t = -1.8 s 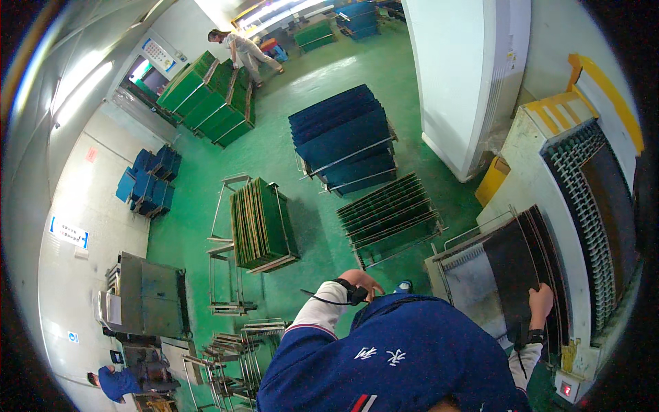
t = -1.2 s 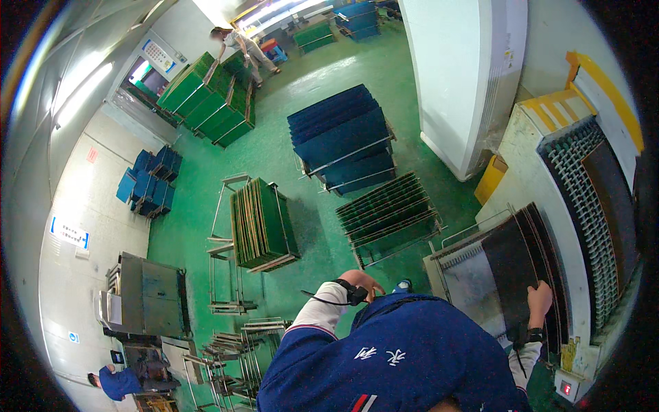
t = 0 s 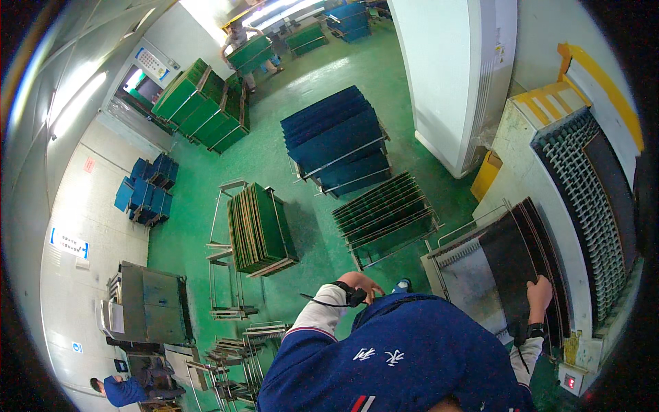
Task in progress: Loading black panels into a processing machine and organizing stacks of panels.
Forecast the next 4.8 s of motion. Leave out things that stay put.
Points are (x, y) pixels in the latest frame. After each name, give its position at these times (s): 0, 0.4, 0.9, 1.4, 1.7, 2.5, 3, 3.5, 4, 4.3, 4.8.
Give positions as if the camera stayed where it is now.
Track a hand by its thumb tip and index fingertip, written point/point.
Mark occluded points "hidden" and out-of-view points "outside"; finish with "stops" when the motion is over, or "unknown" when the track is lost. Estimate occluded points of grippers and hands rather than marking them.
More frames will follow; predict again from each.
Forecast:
glossy black panel: (512, 264) (512, 263) (511, 263) (512, 263) (512, 263) (512, 264) (508, 271) (510, 274) (551, 273) (590, 242) (607, 233)
right hand: (530, 286)/(540, 277) (531, 286)/(542, 277) (530, 285)/(541, 277) (530, 285)/(541, 278) (530, 285)/(539, 279) (533, 283)/(543, 275) (531, 285)/(542, 278) (538, 282)/(545, 276) (594, 298)/(606, 291) (602, 314)/(601, 313) (602, 285)/(600, 287)

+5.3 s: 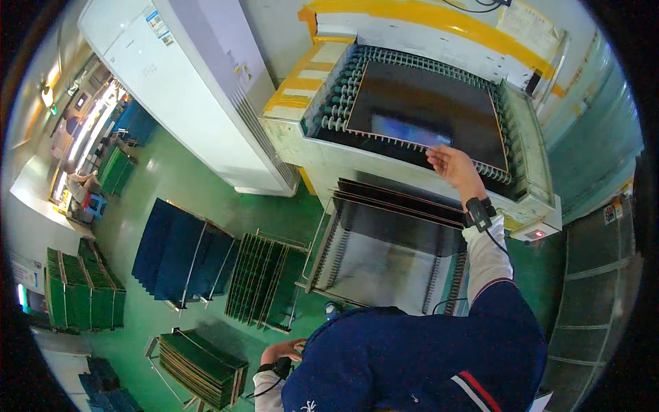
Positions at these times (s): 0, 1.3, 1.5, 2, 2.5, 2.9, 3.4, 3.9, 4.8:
glossy black panel: (396, 225) (396, 225) (396, 225) (396, 225) (385, 227) stops
right hand: (442, 146)/(433, 148) (413, 152)/(413, 140) (403, 197)/(401, 185) (407, 237)/(406, 218) (407, 220)/(411, 212) (413, 219)/(417, 207) stops

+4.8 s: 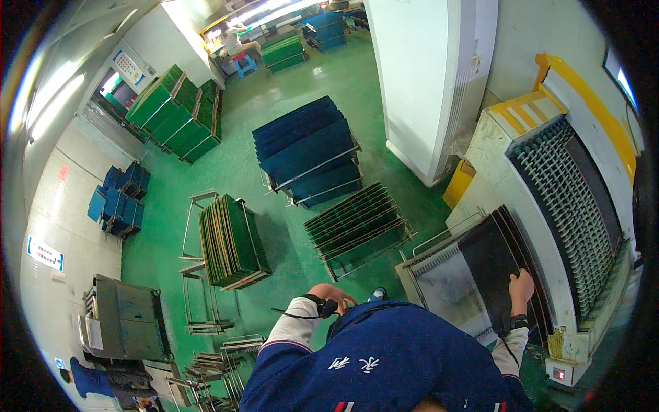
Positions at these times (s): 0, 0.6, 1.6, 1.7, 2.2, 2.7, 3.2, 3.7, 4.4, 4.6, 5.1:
glossy black panel: (490, 268) (490, 268) (489, 268) (490, 269) (490, 268) (490, 268) (492, 270) (532, 263) (578, 228) (583, 220) (591, 197)
right hand: (513, 278)/(522, 271) (513, 278)/(522, 271) (512, 277)/(522, 271) (513, 277)/(522, 271) (513, 278)/(522, 271) (512, 277)/(522, 271) (513, 277)/(521, 270) (569, 284)/(577, 278) (584, 273)/(581, 276) (583, 259)/(581, 262) (577, 244)/(571, 241)

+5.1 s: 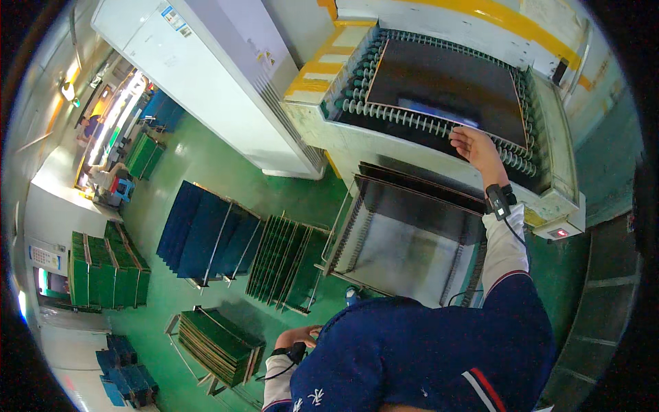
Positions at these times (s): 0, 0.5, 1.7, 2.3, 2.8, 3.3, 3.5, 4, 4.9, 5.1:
glossy black panel: (419, 209) (419, 209) (402, 217) (411, 210) (411, 210) (409, 208) (410, 207) stops
left hand: (318, 349)/(325, 328) (320, 350)/(327, 328) (330, 339)/(333, 319) (315, 312)/(322, 307) (312, 316)/(322, 312) (311, 317)/(320, 307) (308, 318)/(318, 304) (309, 303)/(317, 297) (309, 310)/(323, 297) (309, 312)/(322, 300)
right hand: (465, 127)/(456, 130) (433, 184)/(433, 183) (427, 207)/(428, 193) (438, 197)/(441, 186) (440, 200)/(443, 190) (439, 198)/(442, 188) (440, 198)/(445, 188) (443, 199)/(446, 186) (447, 199)/(450, 186) (448, 199)/(452, 188)

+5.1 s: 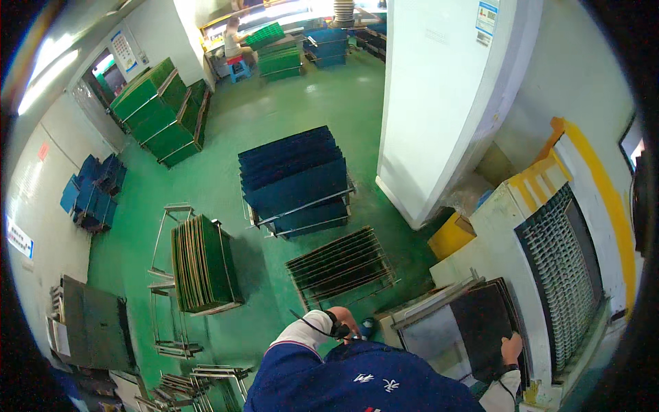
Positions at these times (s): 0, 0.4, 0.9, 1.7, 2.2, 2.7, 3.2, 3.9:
glossy black panel: (484, 327) (481, 325) (479, 325) (513, 329) (566, 297) (570, 300) (585, 269) (585, 269)
left hand: (346, 342)/(359, 337) (345, 345)/(360, 337) (349, 340)/(364, 335) (345, 344)/(357, 337) (343, 346)/(356, 337) (336, 336)/(343, 332) (339, 327)/(343, 325) (337, 356)/(348, 343)
right hand: (504, 340)/(512, 335) (502, 339)/(511, 333) (497, 339)/(505, 331) (546, 350)/(557, 339) (548, 366)/(558, 358) (559, 332)/(557, 331) (562, 313)/(555, 310) (521, 325)/(519, 321)

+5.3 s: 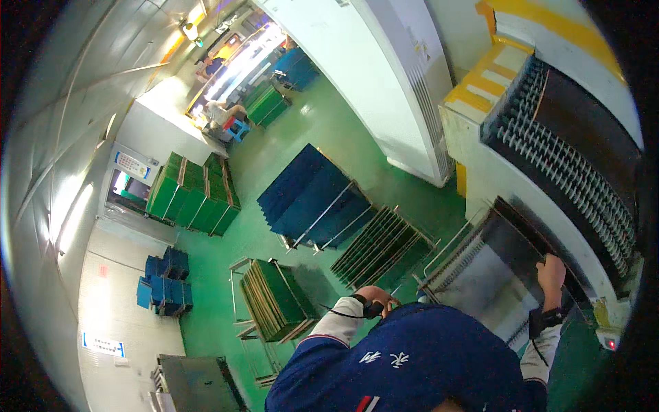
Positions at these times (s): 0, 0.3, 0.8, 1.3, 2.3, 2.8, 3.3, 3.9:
glossy black panel: (518, 252) (519, 248) (521, 250) (522, 250) (521, 256) (532, 249) (600, 199) (587, 182)
left hand: (382, 317)/(399, 306) (385, 310)/(403, 300) (387, 309)/(402, 299) (391, 305)/(404, 298) (393, 308)/(403, 300) (391, 307)/(400, 303) (383, 314)/(402, 303) (380, 317)/(399, 304)
right hand: (539, 266)/(547, 261) (544, 266)/(552, 262) (550, 261)/(559, 253) (549, 261)/(557, 253) (546, 264)/(554, 259) (575, 260)/(585, 248) (625, 282)/(622, 273) (599, 240)/(597, 239)

